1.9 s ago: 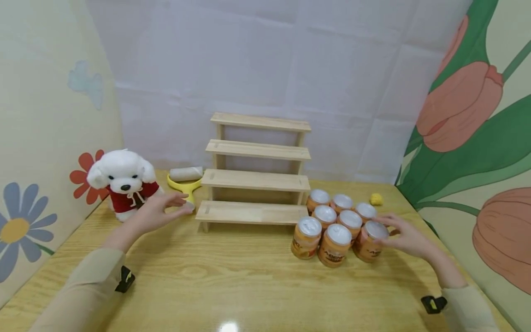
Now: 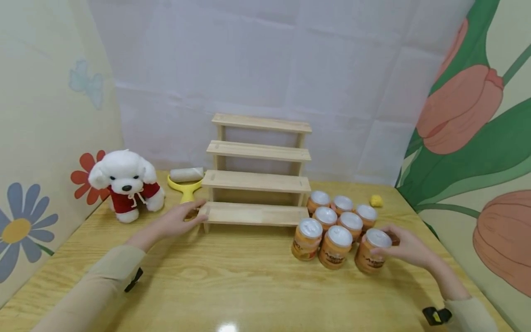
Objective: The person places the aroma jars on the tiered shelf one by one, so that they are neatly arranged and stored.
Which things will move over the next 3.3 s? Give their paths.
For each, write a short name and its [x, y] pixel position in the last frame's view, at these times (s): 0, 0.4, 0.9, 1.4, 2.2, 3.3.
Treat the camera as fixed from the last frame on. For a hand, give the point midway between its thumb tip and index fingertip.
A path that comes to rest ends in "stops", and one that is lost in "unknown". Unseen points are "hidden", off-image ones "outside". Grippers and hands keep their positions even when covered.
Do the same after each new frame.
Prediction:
orange aroma jar: [373, 251] [379, 240] [375, 219] [361, 200] [327, 174] [291, 142]
right hand: [355, 240] [361, 228] [358, 207] [344, 188] [311, 161] [275, 129]

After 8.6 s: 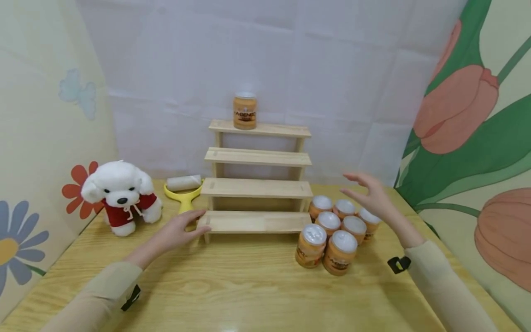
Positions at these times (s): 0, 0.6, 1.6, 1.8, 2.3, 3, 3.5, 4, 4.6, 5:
orange aroma jar: [368, 225] [368, 225] [372, 228] [372, 227] [372, 227] [381, 221] [381, 204] [363, 187] [337, 162] [321, 144]
right hand: [324, 182] [345, 206] [354, 214] [352, 214] [352, 216] [364, 210] [367, 192] [347, 176] [323, 151] [308, 133]

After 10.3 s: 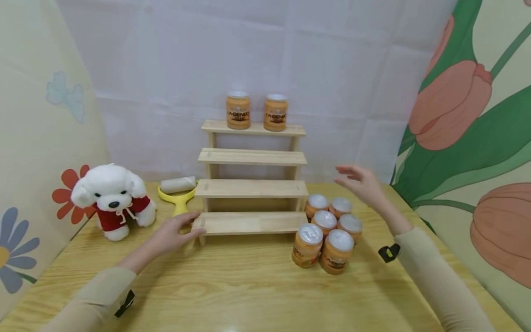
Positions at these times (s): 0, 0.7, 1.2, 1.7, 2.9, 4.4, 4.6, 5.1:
orange aroma jar: [349, 231] [349, 231] [354, 233] [356, 233] [361, 237] [341, 192] [332, 188] [305, 174]
right hand: [317, 173] [324, 211] [330, 219] [336, 219] [342, 227] [327, 182] [318, 176] [290, 163]

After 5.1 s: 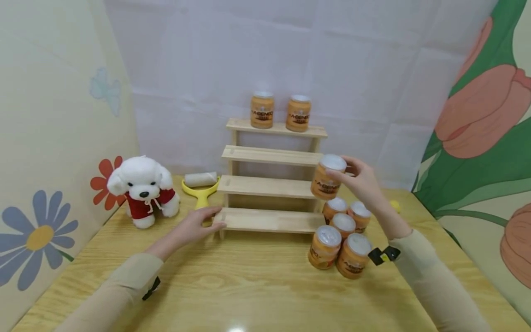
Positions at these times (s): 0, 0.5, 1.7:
orange aroma jar: [328, 177] [301, 162] [267, 145]
right hand: [312, 164] [286, 150] [251, 133]

